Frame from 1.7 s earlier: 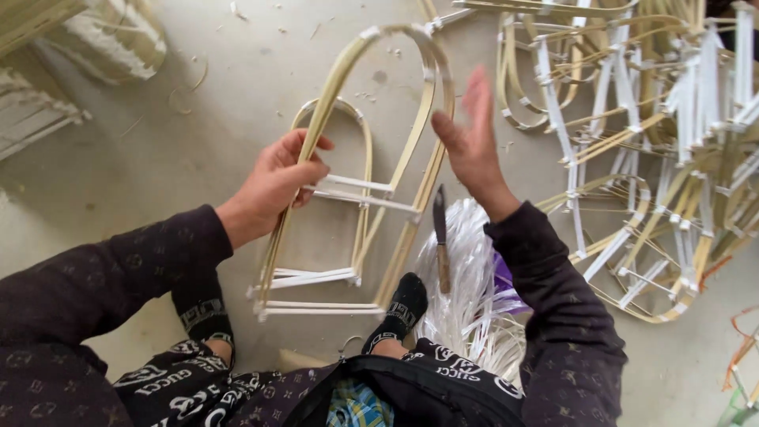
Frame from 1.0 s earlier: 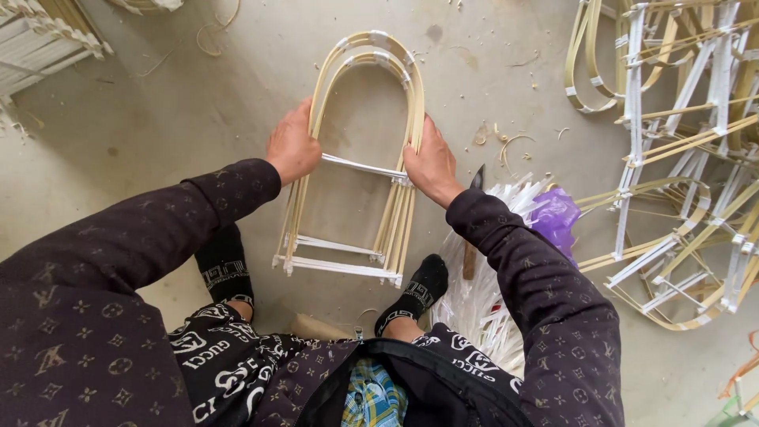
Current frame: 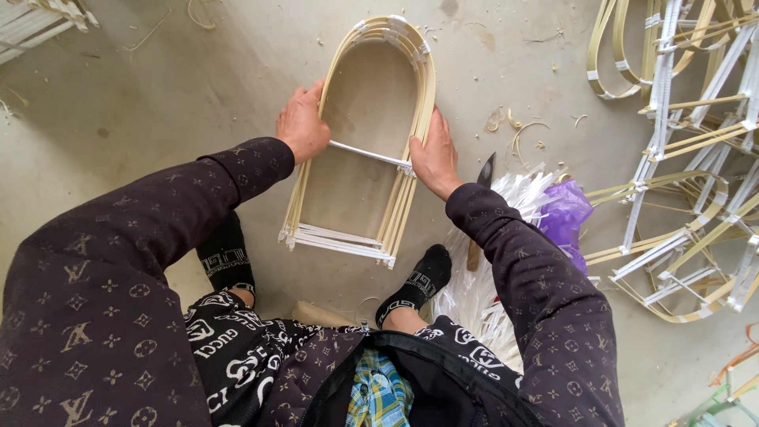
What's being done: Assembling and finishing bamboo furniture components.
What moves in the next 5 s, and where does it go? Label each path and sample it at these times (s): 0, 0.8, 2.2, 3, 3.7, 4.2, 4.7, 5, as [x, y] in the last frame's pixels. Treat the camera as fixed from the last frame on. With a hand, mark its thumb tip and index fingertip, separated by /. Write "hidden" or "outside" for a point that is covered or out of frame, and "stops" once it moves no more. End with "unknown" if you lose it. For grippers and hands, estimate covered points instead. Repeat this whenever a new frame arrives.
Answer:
bunch of arched bamboo frames: [365, 146] [366, 147] [416, 142] stops
bunch of arched bamboo frames: hidden hidden hidden hidden [689, 154] [667, 159] [626, 153] [621, 141]
left hand: [315, 125]/[326, 79] [321, 130]/[319, 78] [305, 99]/[274, 57] [315, 62]/[314, 17] [311, 57]/[314, 15] [304, 58]/[303, 27] [300, 57]/[301, 25] [297, 55]/[299, 22]
right hand: [417, 138]/[432, 99] [415, 139]/[436, 100] [510, 105]/[560, 69] [745, 119]/outside [569, 188]/[571, 168] [561, 207]/[550, 190] [666, 194]/[662, 199] [641, 180]/[635, 182]

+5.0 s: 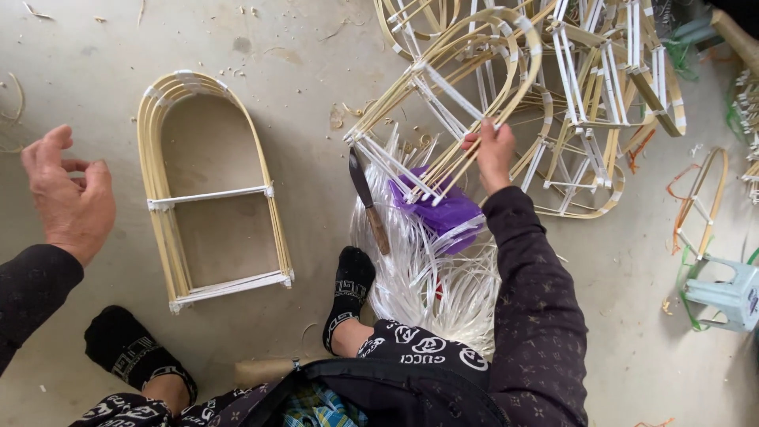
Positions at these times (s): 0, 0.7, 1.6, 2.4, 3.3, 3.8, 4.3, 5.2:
bunch of arched bamboo frames: [448, 97] [433, 93] [217, 217] [220, 214] [224, 212] [221, 213] [225, 205] [225, 213]
bunch of arched bamboo frames: hidden hidden [436, 133] [436, 133] [436, 133] [436, 133] [436, 133] [456, 126]
left hand: [91, 171]/[72, 143] [119, 157]/[98, 128] [153, 191]/[147, 172] [162, 188]/[162, 169] [176, 185]/[153, 156] [173, 186]/[149, 153] [174, 183]/[147, 148] [91, 159]/[40, 127]
right hand: [485, 121]/[484, 124] [469, 113]/[481, 104] [275, 188]/[285, 170] [274, 187]/[281, 165] [275, 186]/[283, 151] [273, 186]/[281, 149] [276, 183]/[288, 141] [481, 142]/[485, 149]

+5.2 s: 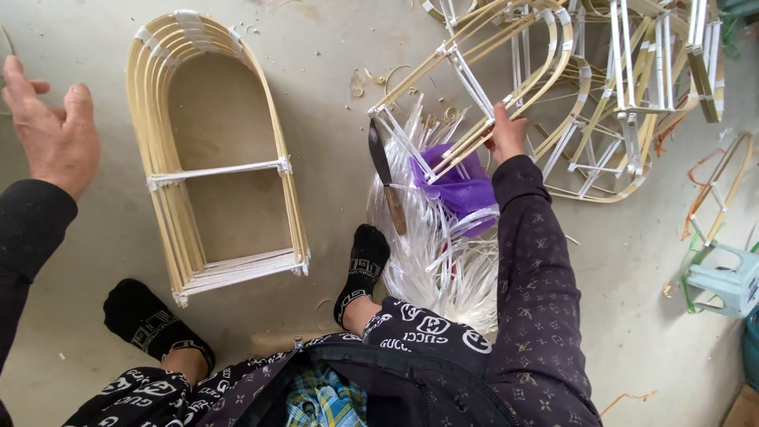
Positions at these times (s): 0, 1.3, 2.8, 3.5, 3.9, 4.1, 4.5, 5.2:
bunch of arched bamboo frames: [474, 85] [476, 78] [464, 80] [448, 56] [435, 87] [457, 124] [468, 116] [460, 160]
left hand: [75, 109]/[15, 69] [92, 73]/[52, 26] [331, 133]/[345, 134] [325, 139]/[342, 129] [319, 148]/[338, 105] [321, 162]/[331, 159] [326, 173]/[342, 170] [318, 189]/[347, 102]
right hand: [500, 104]/[503, 112] [520, 96]/[521, 99] [299, 128]/[313, 76] [338, 98]/[332, 73] [313, 135]/[319, 99] [306, 141]/[309, 100] [309, 124]/[312, 89] [361, 104]/[362, 118]

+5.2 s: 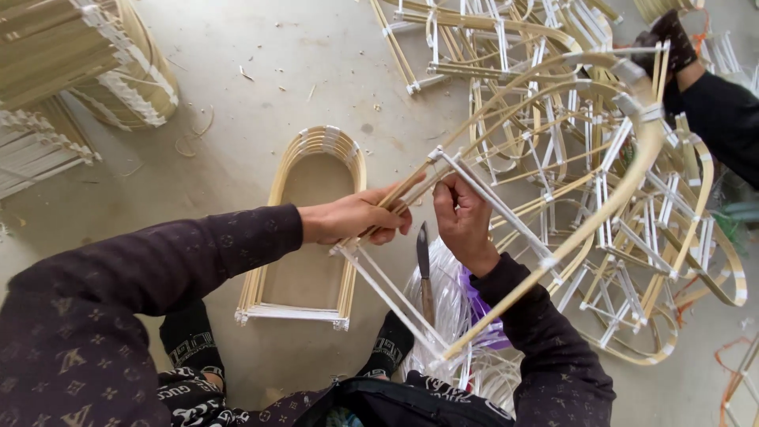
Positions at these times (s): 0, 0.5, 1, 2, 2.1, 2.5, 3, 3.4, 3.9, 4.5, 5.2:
bunch of arched bamboo frames: [504, 202] [491, 207] [493, 195] [497, 186] [477, 169] [417, 160] [361, 204] [328, 227] [319, 230] [317, 230] [309, 228]
left hand: [400, 227]/[429, 184] [398, 215]/[411, 171] [397, 203]/[415, 170] [407, 209]/[421, 162] [395, 196]/[405, 145] [351, 196]/[355, 137] [327, 202]/[309, 167] [280, 191]/[282, 162] [276, 198]/[274, 198] [276, 198]/[275, 198] [283, 181]/[285, 137]
right hand: [439, 185]/[437, 194] [431, 194]/[432, 203] [424, 174]/[428, 156] [440, 188]/[438, 178] [442, 205]/[441, 193] [512, 173]/[484, 153] [414, 182]/[411, 181] [379, 202]/[380, 186] [365, 205]/[369, 193] [365, 208]/[368, 194] [393, 190]/[402, 156]

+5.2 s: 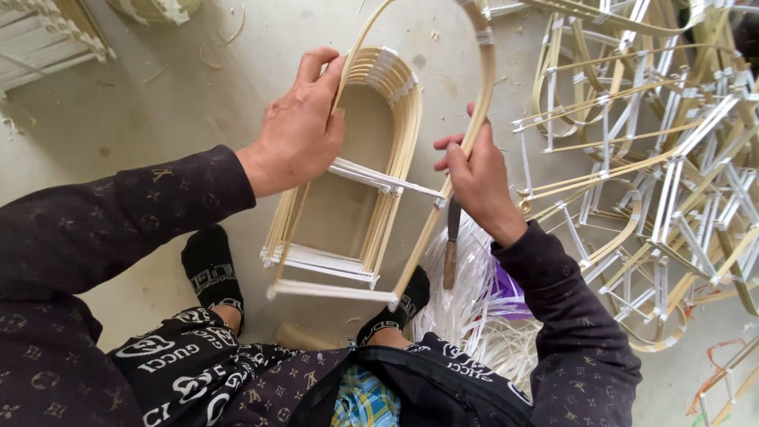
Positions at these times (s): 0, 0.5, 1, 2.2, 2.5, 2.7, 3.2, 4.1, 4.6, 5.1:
single arched bamboo frame: [385, 166] [324, 141] [287, 155] [353, 170] [353, 170] [351, 168] [351, 164] [321, 167] stops
arched bamboo frames with white crossbars: hidden hidden hidden hidden hidden hidden hidden [649, 215] [648, 182] [619, 154]
left hand: [331, 114]/[340, 57] [338, 42]/[367, 18] [308, 58]/[334, 31] [312, 128]/[313, 73] [312, 131]/[308, 79] [312, 131]/[307, 80] [310, 124]/[314, 80] unknown
right hand: [454, 146]/[472, 105] [389, 200]/[368, 173] [425, 164]/[403, 152] [418, 145]/[433, 115] [414, 144]/[430, 112] [412, 143]/[428, 112] [404, 153]/[424, 125] [561, 231]/[588, 220] [575, 196]/[560, 192] [509, 257]/[506, 237]

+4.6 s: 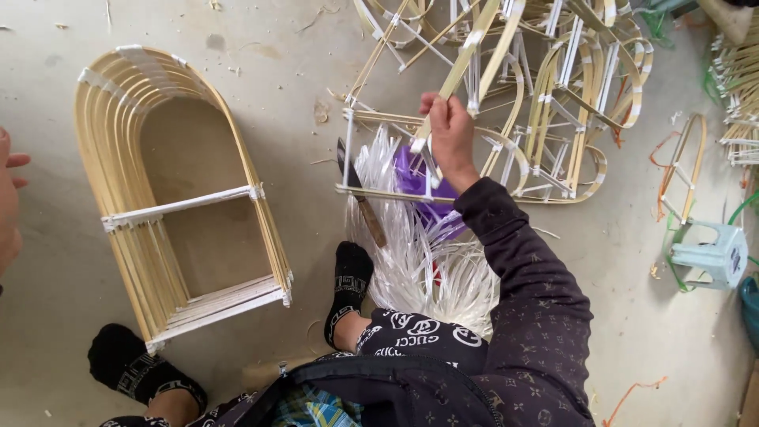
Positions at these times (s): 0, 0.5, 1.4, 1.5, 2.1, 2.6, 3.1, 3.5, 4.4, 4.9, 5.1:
arched bamboo frames with white crossbars: [474, 59] [266, 106] [170, 228] [173, 225] [174, 215] [175, 218] [175, 218] [175, 218] hidden hidden hidden
arched bamboo frames with white crossbars: hidden hidden [365, 183] [365, 183] [365, 183] [398, 161] [393, 96] [186, 201] [159, 231] [176, 222] [175, 220]
right hand: [434, 102]/[423, 104] [311, 241]/[295, 225] [261, 160]/[255, 107] [261, 161]/[257, 113] [246, 165]/[265, 110] [380, 205]/[379, 197] [395, 144]/[391, 135] [296, 260]/[270, 260] [282, 252]/[261, 253] [289, 250]/[275, 251] [290, 251]/[271, 253]

